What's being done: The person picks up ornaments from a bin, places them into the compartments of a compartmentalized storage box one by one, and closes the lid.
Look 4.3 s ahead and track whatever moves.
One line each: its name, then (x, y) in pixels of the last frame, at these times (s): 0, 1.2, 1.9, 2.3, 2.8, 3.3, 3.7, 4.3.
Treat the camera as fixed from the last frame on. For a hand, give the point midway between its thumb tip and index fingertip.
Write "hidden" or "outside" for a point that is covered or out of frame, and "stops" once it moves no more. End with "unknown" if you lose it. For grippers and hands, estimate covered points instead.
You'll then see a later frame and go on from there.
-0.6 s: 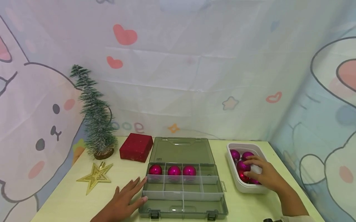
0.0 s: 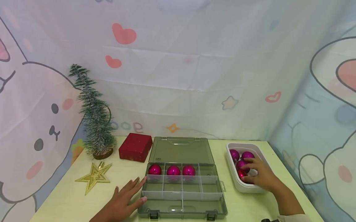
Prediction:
shiny pink-red ball ornament: (243, 175) (243, 175) (242, 171) (244, 166) (247, 160) (249, 156) (245, 155) (233, 157)
right hand: (236, 171) (237, 172) (236, 167) (240, 162) (243, 153) (242, 151) (238, 151) (229, 154)

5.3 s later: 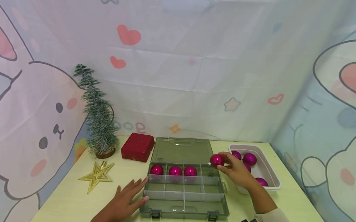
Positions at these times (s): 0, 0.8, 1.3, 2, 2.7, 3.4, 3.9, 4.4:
shiny pink-red ball ornament: (217, 161) (212, 167) (211, 169) (210, 171) stops
right hand: (213, 157) (208, 162) (207, 165) (206, 166) (208, 164) (222, 153) (233, 152) (237, 153)

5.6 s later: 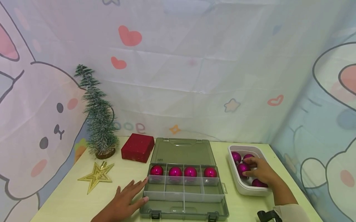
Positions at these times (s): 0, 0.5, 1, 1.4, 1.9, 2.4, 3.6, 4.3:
purple glitter ball ornament: (243, 170) (243, 170) (246, 166) (248, 162) (249, 160) (251, 158) (239, 153) (223, 153)
right hand: (238, 164) (238, 164) (241, 159) (242, 157) (244, 156) (246, 153) (235, 150) (221, 150)

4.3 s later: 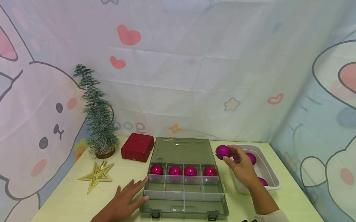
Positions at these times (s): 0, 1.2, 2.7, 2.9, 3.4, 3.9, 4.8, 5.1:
purple glitter ball ornament: (223, 152) (193, 157) (158, 174) (157, 178) (156, 182) (157, 184) (154, 185) (154, 185)
right hand: (221, 149) (192, 155) (159, 169) (157, 173) (157, 176) (157, 177) (161, 173) (169, 168)

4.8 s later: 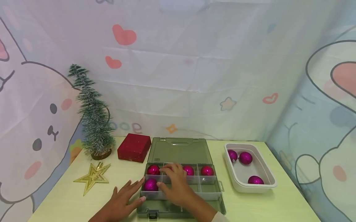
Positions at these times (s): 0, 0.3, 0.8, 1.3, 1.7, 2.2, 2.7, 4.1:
right hand: (158, 173) (166, 168) (178, 163) (190, 160) (202, 157) (213, 152) (223, 147) (228, 148)

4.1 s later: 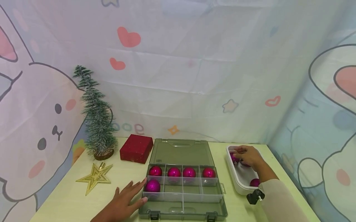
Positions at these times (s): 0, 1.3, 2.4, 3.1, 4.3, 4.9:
purple glitter ball ornament: (235, 157) (235, 157) (237, 150) (218, 155) (192, 163) (181, 170)
right hand: (230, 150) (228, 153) (233, 144) (215, 151) (189, 158) (180, 164)

